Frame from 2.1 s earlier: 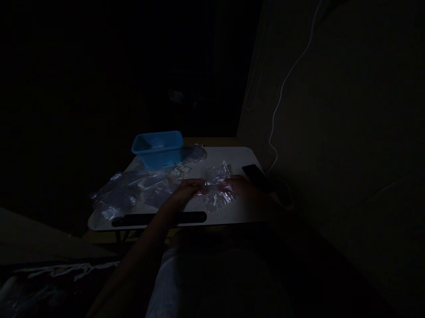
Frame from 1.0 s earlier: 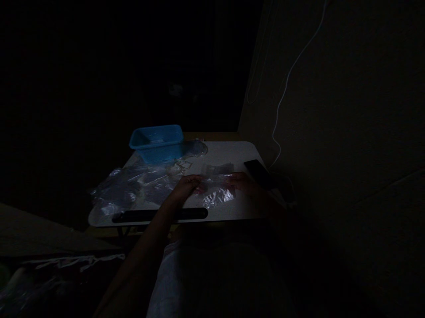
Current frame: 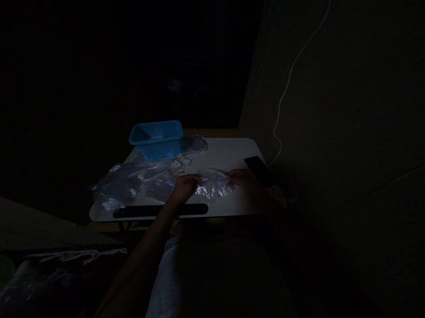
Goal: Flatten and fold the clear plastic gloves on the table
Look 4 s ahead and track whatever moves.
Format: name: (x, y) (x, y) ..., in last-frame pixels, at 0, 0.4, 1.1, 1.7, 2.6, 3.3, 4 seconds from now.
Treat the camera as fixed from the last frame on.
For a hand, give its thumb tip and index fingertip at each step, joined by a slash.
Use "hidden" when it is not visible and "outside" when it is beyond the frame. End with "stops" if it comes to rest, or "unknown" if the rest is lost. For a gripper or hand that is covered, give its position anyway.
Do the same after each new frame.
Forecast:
clear plastic glove: (214, 184) (220, 185) (224, 185) (217, 183) (218, 183) (210, 183) (220, 184)
left hand: (196, 180)/(200, 182) (217, 195)/(218, 174) (224, 186)/(223, 185) (203, 186)/(204, 186) (218, 189)/(211, 175) (233, 181)/(228, 172) (216, 184)/(213, 176)
right hand: (226, 178)/(227, 178) (228, 176)/(225, 178) (232, 189)/(223, 184) (234, 186)/(227, 188) (220, 190)/(224, 176) (220, 197)/(220, 175) (219, 196)/(224, 176)

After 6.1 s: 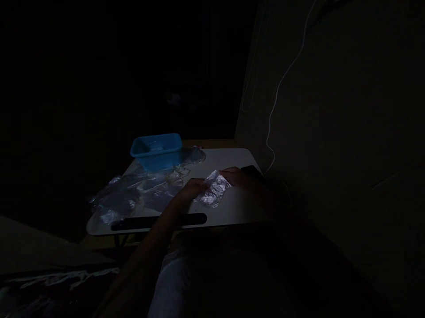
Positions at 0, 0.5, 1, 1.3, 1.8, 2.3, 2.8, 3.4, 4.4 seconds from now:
left hand: (213, 186)/(210, 189) (205, 178)/(205, 179) (205, 178)/(204, 181) (206, 179)/(206, 180) (204, 183)/(206, 183) (207, 186)/(211, 176) (209, 191)/(208, 181) stops
right hand: (220, 173)/(220, 180) (217, 180)/(219, 182) (217, 182)/(217, 181) (219, 179)/(220, 181) (221, 179)/(218, 182) (220, 183)/(217, 175) (225, 178)/(220, 171) (208, 192)/(206, 183) (219, 188)/(223, 178)

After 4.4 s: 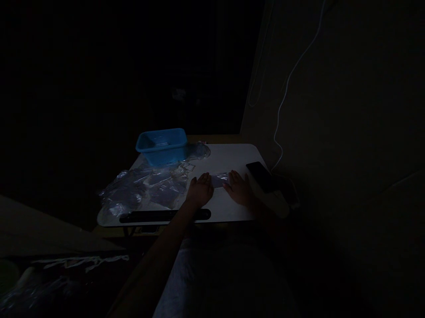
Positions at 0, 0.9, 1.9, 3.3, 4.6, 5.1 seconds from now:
clear plastic glove: (218, 179) (221, 181) (216, 182) (216, 182) hidden (157, 145)
left hand: (211, 186)/(211, 177) (211, 187)/(212, 177) (213, 189)/(215, 179) (211, 181)/(211, 176) (133, 141)/(135, 139) (135, 147)/(138, 145)
right hand: (224, 184)/(228, 174) (234, 181)/(226, 177) (220, 187)/(216, 177) (219, 179)/(219, 177) unknown

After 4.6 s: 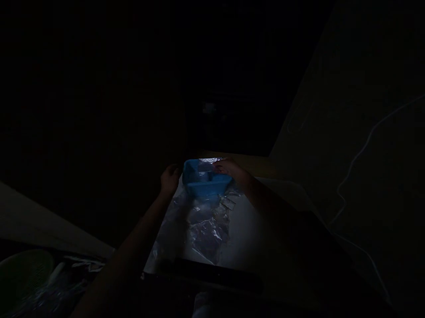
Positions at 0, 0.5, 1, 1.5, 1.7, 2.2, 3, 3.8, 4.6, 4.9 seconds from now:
clear plastic glove: (238, 187) (238, 187) (238, 187) (238, 187) (238, 187) (238, 187) (254, 209) (257, 230) stops
left hand: (178, 169)/(179, 165) (177, 172)/(178, 169) (179, 173)/(181, 167) (224, 205)/(229, 197) (235, 208)/(236, 199) (235, 208)/(235, 202) (239, 213)/(237, 192) (242, 213)/(243, 213) (236, 217)/(234, 223) (229, 207)/(237, 212)

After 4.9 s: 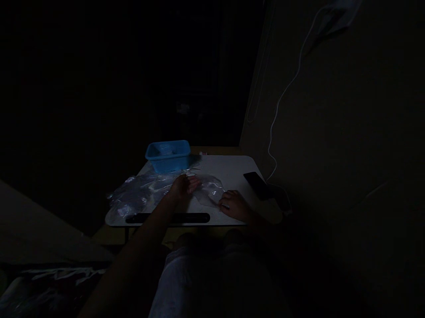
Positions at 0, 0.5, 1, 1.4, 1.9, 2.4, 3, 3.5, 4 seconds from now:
clear plastic glove: (209, 190) (213, 191) (221, 192) (220, 189) (218, 188) (219, 189) stops
left hand: (189, 175)/(196, 178) (210, 197)/(211, 190) (215, 194)/(219, 185) (207, 189)/(210, 186) (212, 198)/(210, 186) (212, 211)/(209, 185) unknown
right hand: (220, 207)/(219, 207) (222, 203)/(219, 205) (227, 190)/(222, 184) (230, 188)/(229, 183) (228, 187)/(229, 180) (230, 198)/(230, 188) stops

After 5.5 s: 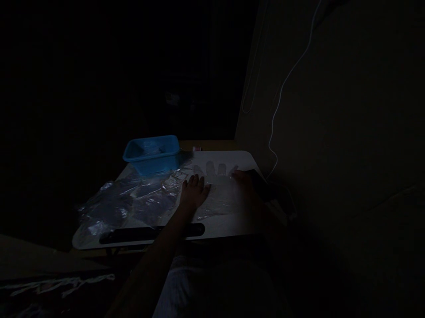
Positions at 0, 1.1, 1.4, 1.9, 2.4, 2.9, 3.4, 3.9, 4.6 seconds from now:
left hand: (209, 186)/(203, 178) (213, 190)/(214, 179) (215, 194)/(217, 185) unknown
right hand: (233, 173)/(230, 172) (224, 186)/(218, 182) (228, 183)/(221, 178) (224, 184)/(223, 177) stops

